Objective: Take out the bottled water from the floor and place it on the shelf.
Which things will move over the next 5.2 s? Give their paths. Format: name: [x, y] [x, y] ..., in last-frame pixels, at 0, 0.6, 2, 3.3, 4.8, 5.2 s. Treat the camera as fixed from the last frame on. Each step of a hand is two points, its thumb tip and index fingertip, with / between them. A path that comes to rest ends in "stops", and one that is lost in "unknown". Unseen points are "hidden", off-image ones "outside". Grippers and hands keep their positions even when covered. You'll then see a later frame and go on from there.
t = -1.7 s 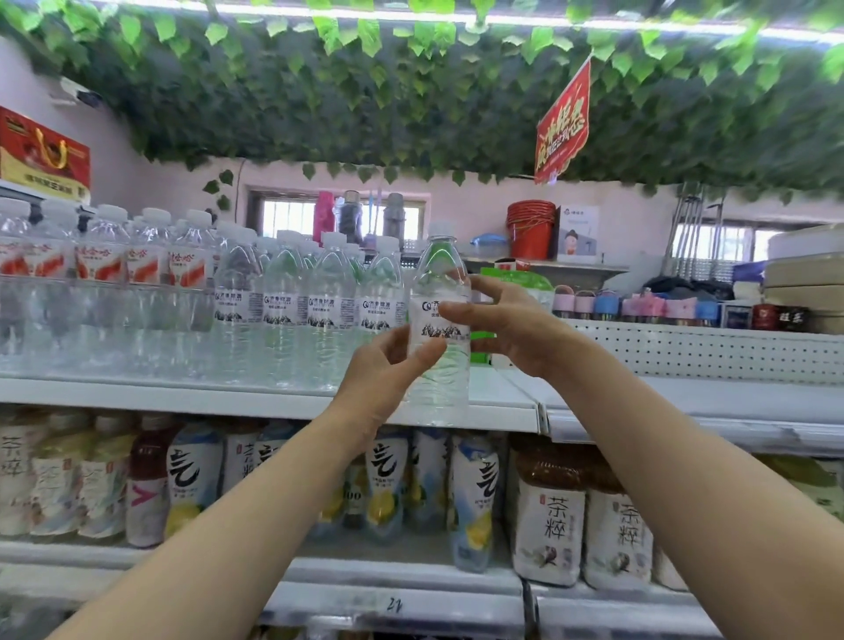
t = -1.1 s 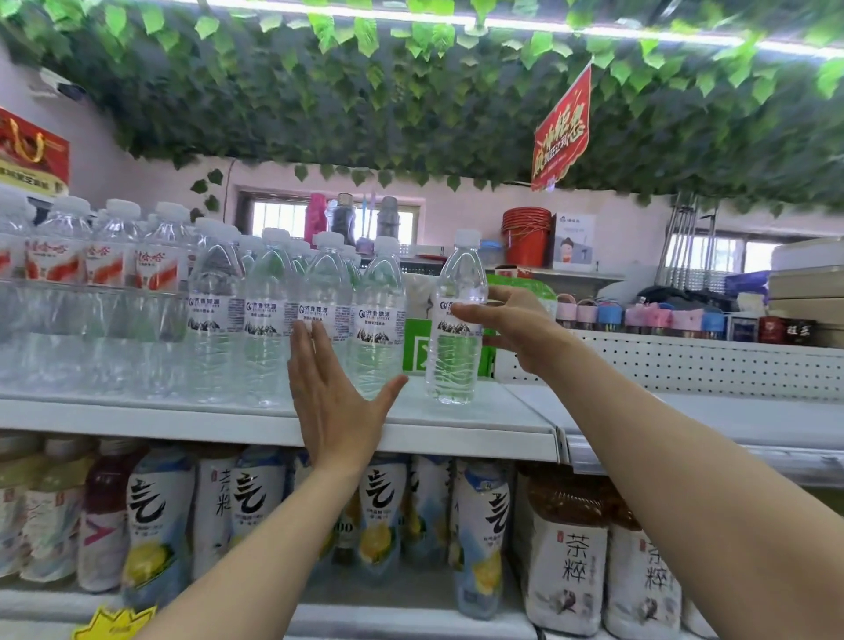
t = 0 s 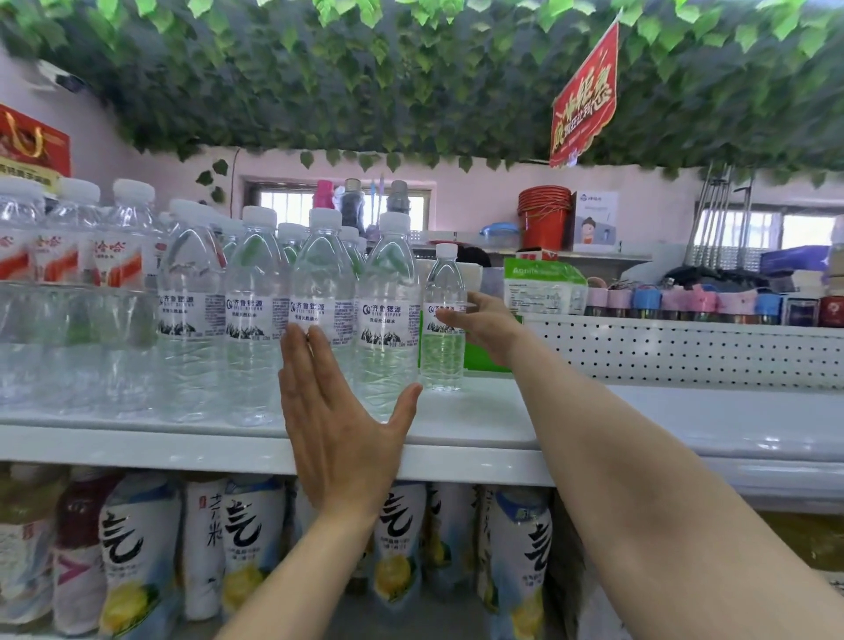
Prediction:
clear water bottle with white label: hidden hidden hidden outside outside [747, 477]
left hand: [416, 383]/[306, 329] [414, 380]/[306, 333] outside outside outside outside/[596, 638]
right hand: [429, 316]/[444, 302] [439, 319]/[465, 313] outside outside outside [779, 466]/[691, 428]

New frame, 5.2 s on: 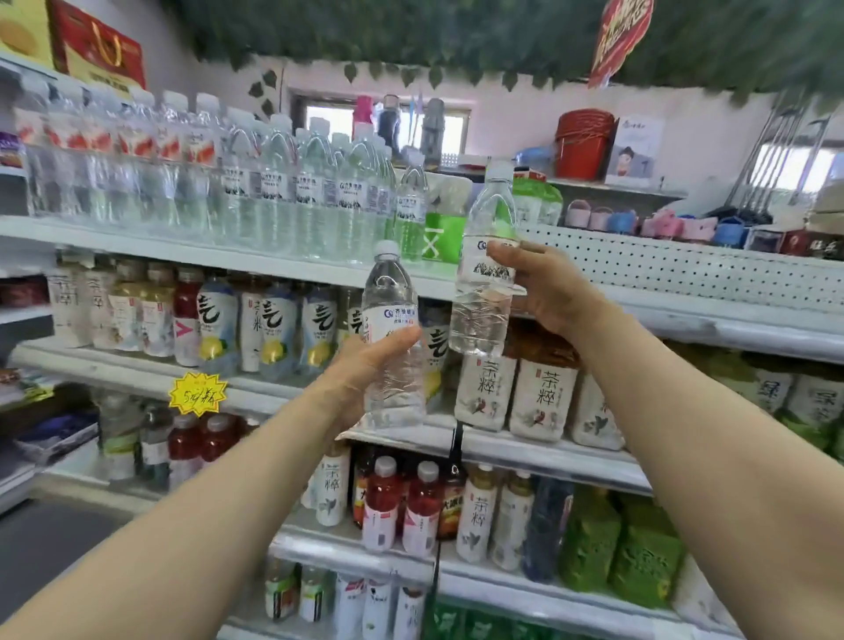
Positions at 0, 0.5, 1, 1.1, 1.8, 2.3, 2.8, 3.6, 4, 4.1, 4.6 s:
clear water bottle with white label: [485, 261] [417, 199] [403, 207] [403, 206] [386, 199] [371, 192] hidden hidden hidden hidden hidden
clear water bottle with white label: [392, 337] [316, 249] [309, 242] [313, 240] [363, 223] [396, 191] [385, 200] [394, 195] stops
left hand: [424, 326]/[414, 334] [335, 251]/[339, 254] [331, 249]/[338, 251] [330, 248]/[339, 248] [382, 218]/[391, 229] [357, 204]/[317, 178] [359, 243]/[298, 205] [377, 221]/[329, 191] [484, 250]/[440, 236] [511, 284]/[464, 270] [544, 536]/[502, 508]
right hand: [481, 246]/[475, 243] [408, 190]/[418, 185] [395, 199]/[409, 192] [394, 200]/[409, 191] [390, 181]/[388, 183] [399, 166]/[413, 149] [382, 181]/[396, 165] [432, 198]/[452, 175] [539, 270]/[553, 242] [564, 312]/[576, 284] [601, 558]/[611, 526]

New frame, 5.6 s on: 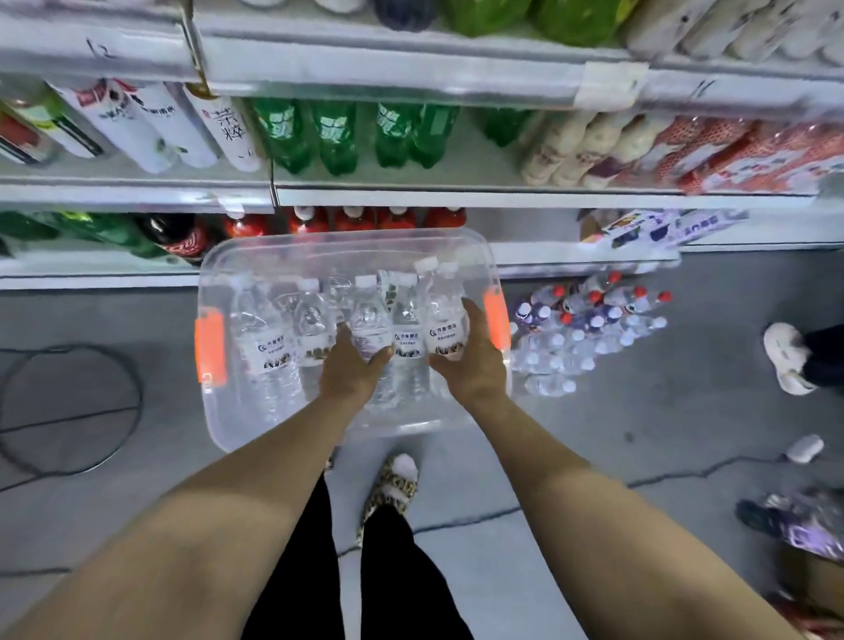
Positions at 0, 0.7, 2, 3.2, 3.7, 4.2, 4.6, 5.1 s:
left hand: [391, 347]/[349, 327] [393, 355]/[376, 342] unknown
right hand: [426, 360]/[465, 309] [428, 330]/[459, 326] unknown

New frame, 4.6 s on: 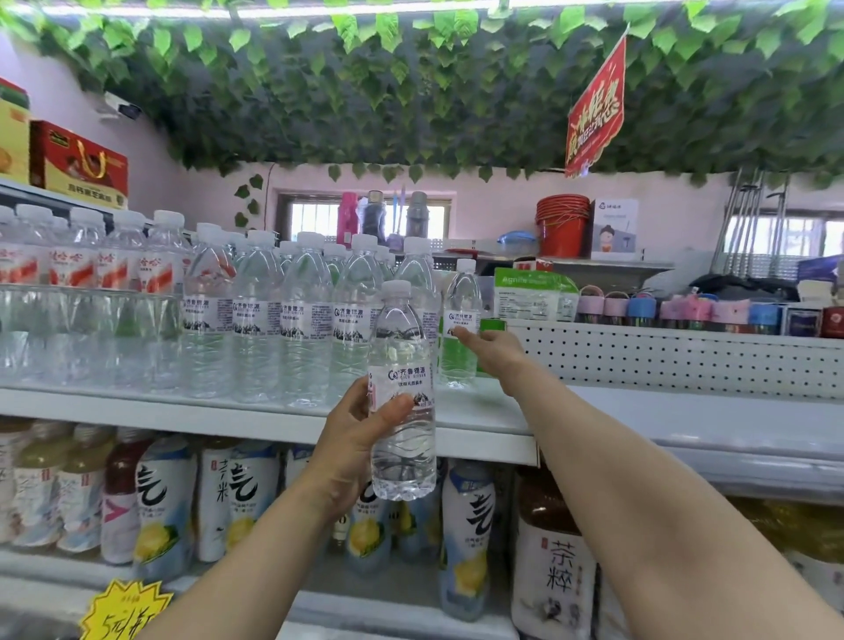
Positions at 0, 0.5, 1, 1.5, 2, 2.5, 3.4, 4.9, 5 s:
clear water bottle with white label: [401, 392] [473, 388] [516, 309] [473, 330] [460, 326] stops
left hand: [422, 400]/[396, 375] [494, 392]/[482, 388] [426, 371]/[361, 323] [424, 385]/[351, 335] [422, 384]/[351, 336] [424, 381]/[352, 334] outside outside outside
right hand: [454, 322]/[478, 330] [474, 351]/[459, 326] [505, 277]/[519, 267] [450, 307]/[482, 295] [442, 308]/[475, 289] [470, 329]/[506, 290] outside/[759, 608] outside outside

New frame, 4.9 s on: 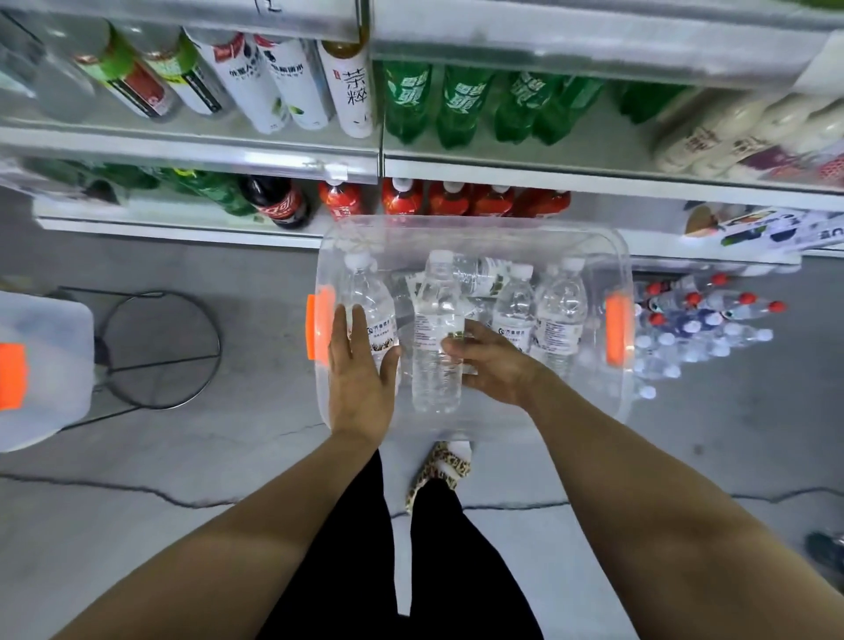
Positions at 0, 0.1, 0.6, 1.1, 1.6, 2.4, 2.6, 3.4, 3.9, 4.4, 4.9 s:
clear water bottle with white label: [438, 333] [452, 327] [503, 334] [508, 340] [539, 342] hidden hidden hidden hidden hidden hidden
clear water bottle with white label: [371, 323] [371, 323] [418, 332] [425, 330] [424, 343] hidden hidden hidden hidden hidden hidden
left hand: [393, 345]/[357, 304] [397, 349]/[372, 303] [419, 336]/[368, 309] [453, 340]/[397, 332] [454, 347]/[427, 355] unknown
right hand: [438, 351]/[446, 329] [459, 340]/[459, 329] [492, 336]/[473, 346] [508, 351]/[491, 334] [525, 363]/[515, 335] unknown

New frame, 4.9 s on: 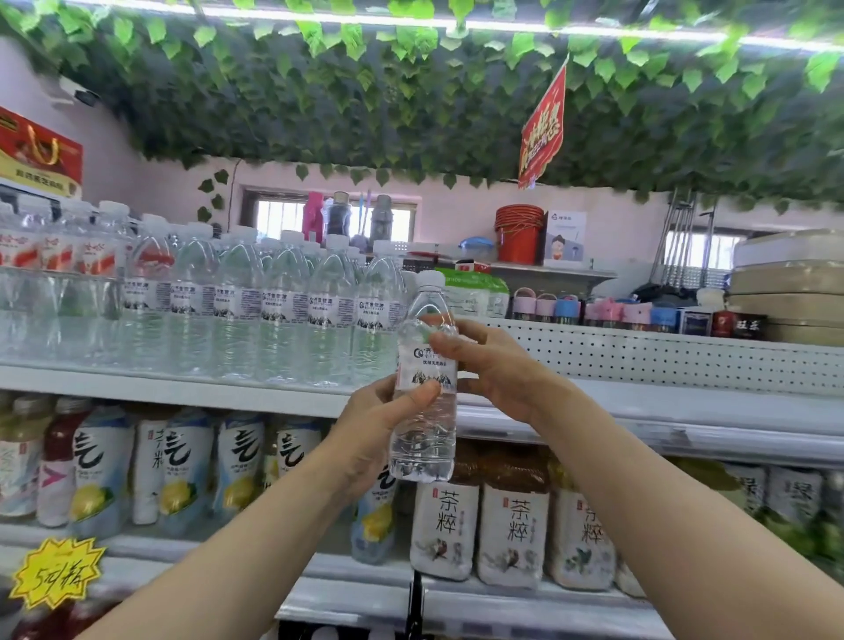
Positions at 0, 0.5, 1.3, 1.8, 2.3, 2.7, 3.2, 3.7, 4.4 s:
clear water bottle with white label: [425, 379] [460, 305] [454, 316] [440, 320] [423, 318] [422, 318] [412, 321] stops
left hand: [441, 391]/[440, 381] [398, 299]/[367, 286] [387, 339]/[309, 296] [387, 341]/[310, 298] [387, 342]/[311, 299] [387, 342]/[311, 299] [351, 334]/[302, 301] [332, 346]/[302, 312] [371, 340]/[320, 302]
right hand: [433, 341]/[426, 327] [461, 274]/[465, 268] [446, 291]/[464, 283] [423, 301]/[446, 291] [408, 299]/[432, 290] [412, 298]/[433, 300] [370, 283]/[388, 278] [370, 303]/[388, 279] [421, 329]/[442, 293]

